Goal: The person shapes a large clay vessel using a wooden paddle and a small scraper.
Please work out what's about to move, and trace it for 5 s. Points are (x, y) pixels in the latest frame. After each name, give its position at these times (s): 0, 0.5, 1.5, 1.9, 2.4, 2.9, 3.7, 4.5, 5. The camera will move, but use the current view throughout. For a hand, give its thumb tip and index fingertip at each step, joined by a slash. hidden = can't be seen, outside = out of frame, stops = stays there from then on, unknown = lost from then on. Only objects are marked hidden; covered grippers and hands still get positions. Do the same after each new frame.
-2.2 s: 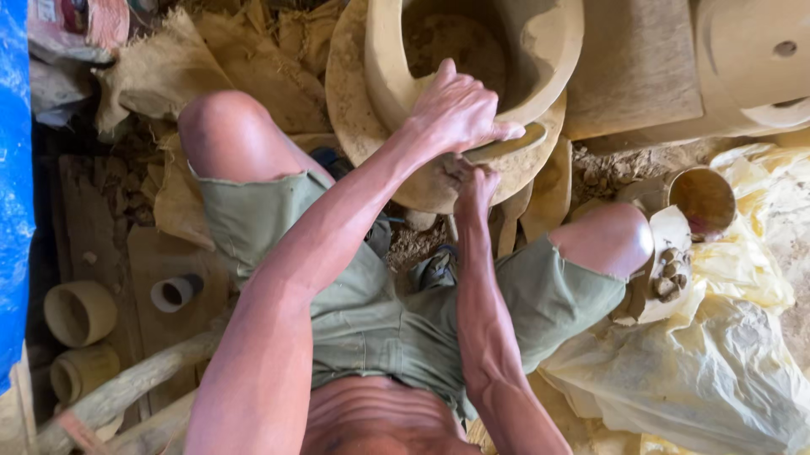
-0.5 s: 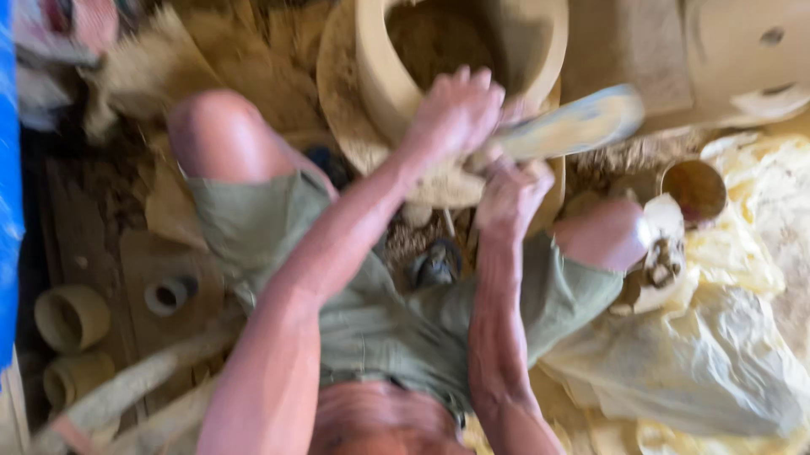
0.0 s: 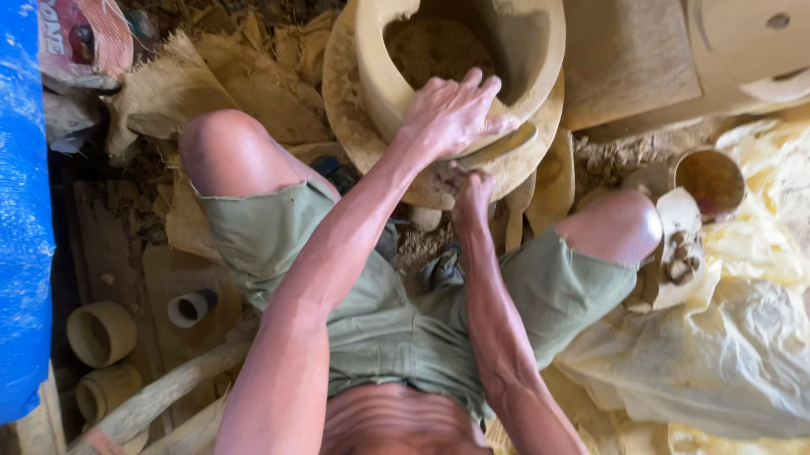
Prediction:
large clay vessel: (459, 53) (457, 60) (452, 66) (455, 66) (453, 60) (456, 67) (461, 67) stops
blue-stained wooden paddle: (496, 149) (585, 148) (487, 162) (603, 129) (500, 156) (502, 165) (494, 161) (495, 166) (606, 142)
left hand: (513, 129)/(488, 84) (511, 124)/(499, 62) (502, 142)/(475, 71) (512, 133)/(481, 72) (507, 150)/(449, 150) (502, 144)/(452, 143) (504, 146)/(447, 141) (518, 150)/(476, 138) (534, 123)/(477, 135)
right hand: (459, 178)/(450, 165) (526, 159)/(526, 154) (455, 182)/(443, 171) (518, 160)/(515, 159) (457, 176)/(452, 169) (474, 182)/(467, 171) (466, 184)/(462, 174) (460, 183)/(455, 172) (528, 160)/(525, 154)

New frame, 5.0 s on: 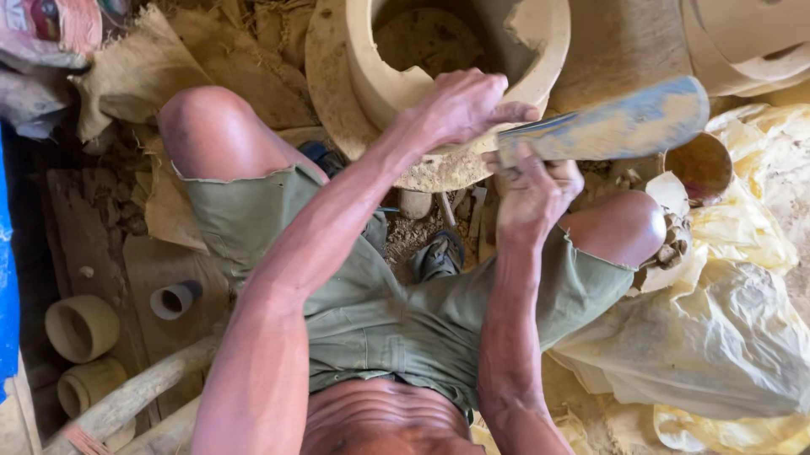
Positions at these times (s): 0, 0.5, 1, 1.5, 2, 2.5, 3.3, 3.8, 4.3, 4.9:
large clay vessel: (457, 45) (460, 51) (467, 51) (462, 51) (458, 61) (477, 63) (477, 66) (476, 76) (480, 69) (475, 61)
blue-stained wooden paddle: (605, 128) (511, 152) (498, 152) (620, 131) (528, 143) (525, 156) (528, 157) (597, 158) (521, 148) (530, 144)
left hand: (530, 107)/(471, 119) (514, 130)/(455, 136) (521, 140)/(467, 134) (529, 119)/(475, 128) (528, 130)/(478, 140) (522, 127)/(490, 140) (530, 146)/(487, 134) (530, 147)/(483, 134) (536, 150)/(505, 129) (527, 148)/(493, 125)
right hand: (524, 146)/(522, 140) (466, 165)/(461, 158) (464, 173)/(455, 162) (539, 145)/(536, 142) (485, 158)/(480, 158) (486, 171)/(479, 167) (487, 175)/(483, 164) (512, 176)/(513, 168) (484, 162)/(489, 162) (495, 165)/(495, 156)

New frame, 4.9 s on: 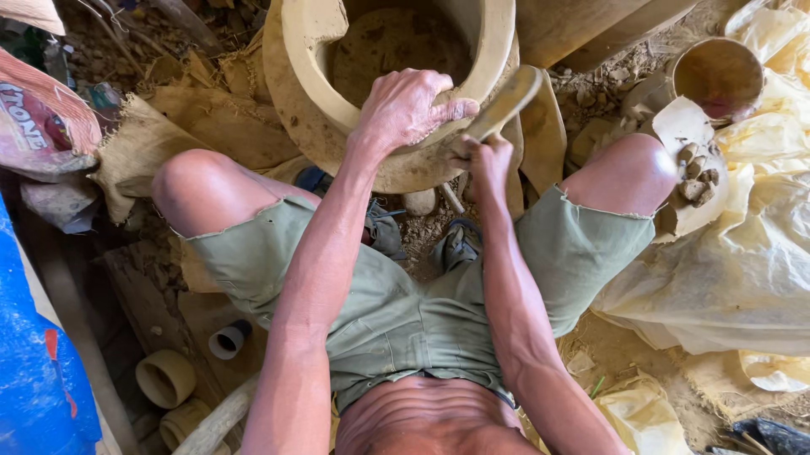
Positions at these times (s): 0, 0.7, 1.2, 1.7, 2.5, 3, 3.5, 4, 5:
large clay vessel: (397, 51) (398, 61) (399, 63) (401, 68) (397, 61) (384, 57) (414, 40) (422, 46) (388, 53)
blue-stained wooden paddle: (501, 107) (477, 127) (485, 119) (472, 130) (480, 122) (574, 87) (516, 73) (512, 96) (480, 86)
left hand: (476, 119)/(443, 105) (476, 120)/(438, 109) (480, 115)/(437, 111) (481, 113)/(440, 104) (474, 117)/(442, 66) (374, 64)/outside (274, 104)/(276, 107) (301, 147)/(291, 144) (387, 186)/(384, 184)
right hand: (471, 139)/(471, 130) (458, 149)/(453, 143) (444, 151)/(440, 148) (435, 154)/(431, 153) (445, 155)/(438, 149) (497, 121)/(506, 108) (484, 112)/(482, 105) (490, 130)/(495, 118) (466, 125)/(466, 111)

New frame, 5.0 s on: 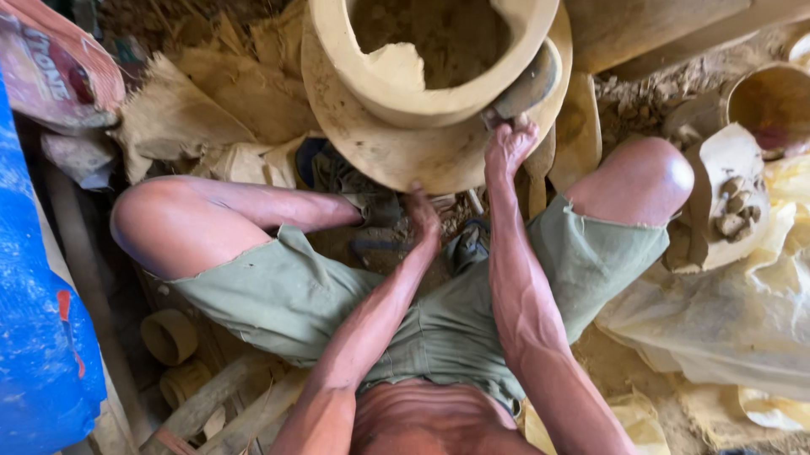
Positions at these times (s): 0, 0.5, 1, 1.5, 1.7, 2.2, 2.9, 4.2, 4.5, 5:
large clay vessel: (433, 35) (436, 39) (445, 42) (441, 33) (445, 32) (452, 22) (449, 29) (424, 28) (420, 36) (423, 47)
round pottery turntable: (435, 76) (439, 70) (432, 68) (422, 67) (418, 71) (420, 66) (414, 77) stops
blue-stained wooden paddle: (528, 86) (535, 88) (544, 90) (518, 104) (549, 79) (540, 65) (529, 59) (515, 68) (522, 73) (524, 89)
left hand: (413, 179)/(408, 174) (354, 158)/(363, 153) (393, 178)/(369, 163) (359, 148)/(351, 154) (319, 119)/(304, 138) (380, 161)/(363, 167) (346, 163)/(349, 167) (374, 171)/(375, 183) (340, 158)/(343, 149) (423, 183)/(433, 190)
right hand: (506, 125)/(508, 110) (508, 134)/(507, 117) (516, 137)/(515, 125) (499, 136)/(491, 131) (531, 117)/(539, 100) (540, 92)/(553, 76) (526, 93)/(543, 79) (508, 103)/(520, 70) (510, 99)/(525, 73) (519, 120)/(528, 85)

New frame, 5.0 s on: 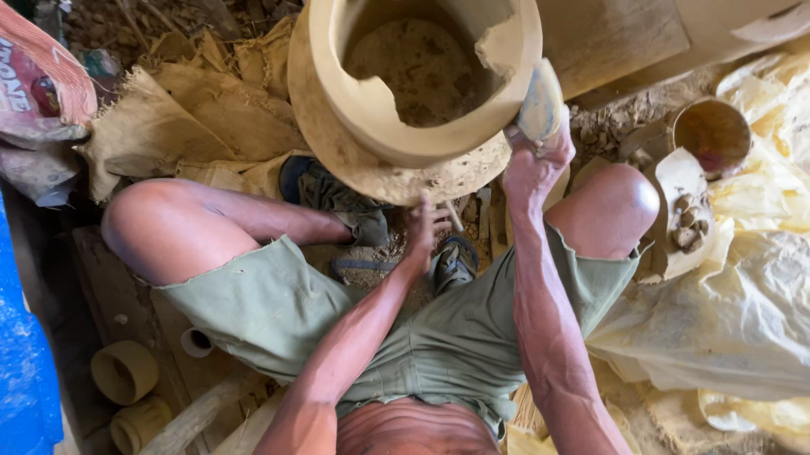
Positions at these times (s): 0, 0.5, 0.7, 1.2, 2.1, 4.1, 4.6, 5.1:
large clay vessel: (424, 63) (441, 54) (442, 47) (442, 47) (431, 56) hidden hidden (442, 95)
round pottery turntable: (409, 94) (417, 89) (413, 92) (420, 88) (417, 125) stops
blue-stained wooden paddle: (540, 104) (535, 121) (466, 163) (512, 171) (481, 195) hidden hidden hidden
left hand: (417, 193)/(424, 200) (353, 158)/(339, 171) (358, 164)/(342, 177) (357, 160)/(344, 164) outside unknown
right hand: (518, 133)/(529, 101) (503, 138)/(520, 125) (467, 162)/(469, 153) (502, 199)/(504, 182) outside (494, 194)/(491, 179) (485, 201)/(486, 199) (469, 195)/(473, 200)

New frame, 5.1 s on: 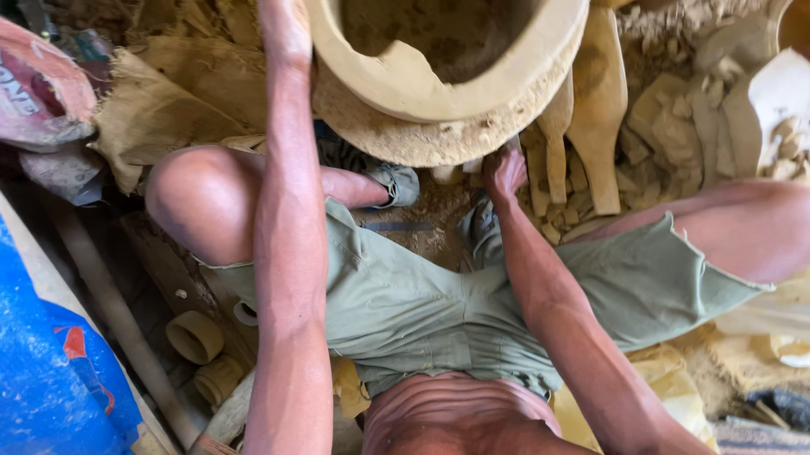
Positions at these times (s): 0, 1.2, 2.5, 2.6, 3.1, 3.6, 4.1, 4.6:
large clay vessel: (443, 35) outside outside outside outside outside outside outside
small thin scraper: (510, 144) hidden (437, 26) (428, 30) (420, 43) (406, 48) hidden hidden
left hand: outside outside (421, 124)/(394, 95) (421, 124)/(389, 90) (430, 134)/(389, 74) (434, 131)/(389, 83) (436, 127)/(398, 77) (421, 124)/(375, 59)
right hand: (489, 147)/(495, 152) outside outside/(529, 32) outside/(523, 38) outside/(506, 56) outside/(489, 54) outside/(472, 33) outside/(461, 39)

